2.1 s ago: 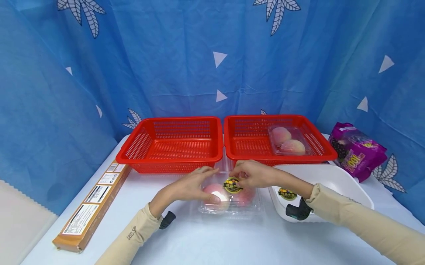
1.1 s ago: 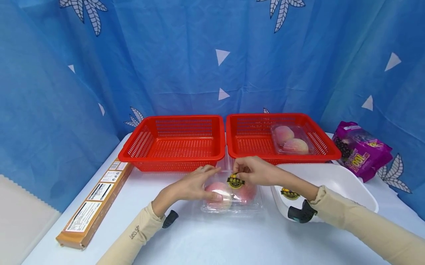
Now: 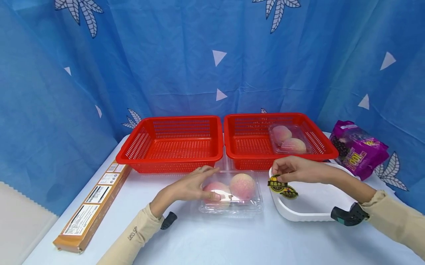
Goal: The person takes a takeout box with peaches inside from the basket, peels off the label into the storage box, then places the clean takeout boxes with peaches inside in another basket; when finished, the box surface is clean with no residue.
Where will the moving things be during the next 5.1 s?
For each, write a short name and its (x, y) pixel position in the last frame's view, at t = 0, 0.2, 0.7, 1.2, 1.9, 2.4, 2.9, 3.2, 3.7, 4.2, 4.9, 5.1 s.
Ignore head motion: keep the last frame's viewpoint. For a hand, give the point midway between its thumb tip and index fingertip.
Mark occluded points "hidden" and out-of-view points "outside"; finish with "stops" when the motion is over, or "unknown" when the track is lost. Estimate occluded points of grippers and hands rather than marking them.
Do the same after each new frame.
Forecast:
round black and yellow label sticker: (278, 183) (284, 181) (301, 183) (310, 186) (316, 190) (318, 193) stops
right hand: (278, 181) (285, 179) (301, 180) (310, 183) (314, 189) (316, 191) (314, 193) (316, 192) stops

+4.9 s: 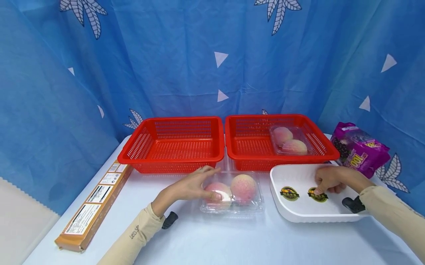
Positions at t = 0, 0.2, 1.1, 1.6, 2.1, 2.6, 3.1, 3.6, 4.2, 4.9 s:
clear plastic takeout box with two peaches: (232, 194) (232, 193) (232, 194) (233, 200) (233, 201) (234, 207) (234, 209) (234, 211) (238, 211) (248, 190)
left hand: (221, 184) (221, 185) (221, 186) (222, 189) (223, 189) (220, 188) (219, 186) (219, 185) (222, 185) (228, 164)
right hand: (320, 194) (319, 192) (256, 175) (234, 176) (231, 185) (238, 190) (242, 193) (243, 193) (245, 195) (261, 173)

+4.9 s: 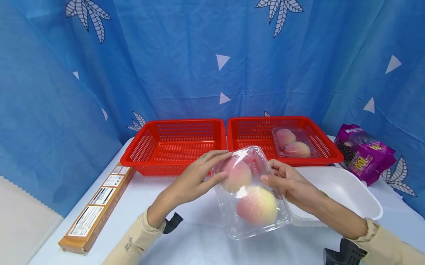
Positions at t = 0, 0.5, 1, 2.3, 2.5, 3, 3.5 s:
clear plastic takeout box with two peaches: (250, 193) (256, 153) (261, 127) (259, 132) (260, 137) (256, 140) hidden
left hand: (230, 167) (220, 141) (234, 151) stops
right hand: (263, 175) (272, 140) (276, 116) (266, 122) (270, 125) (264, 132) unknown

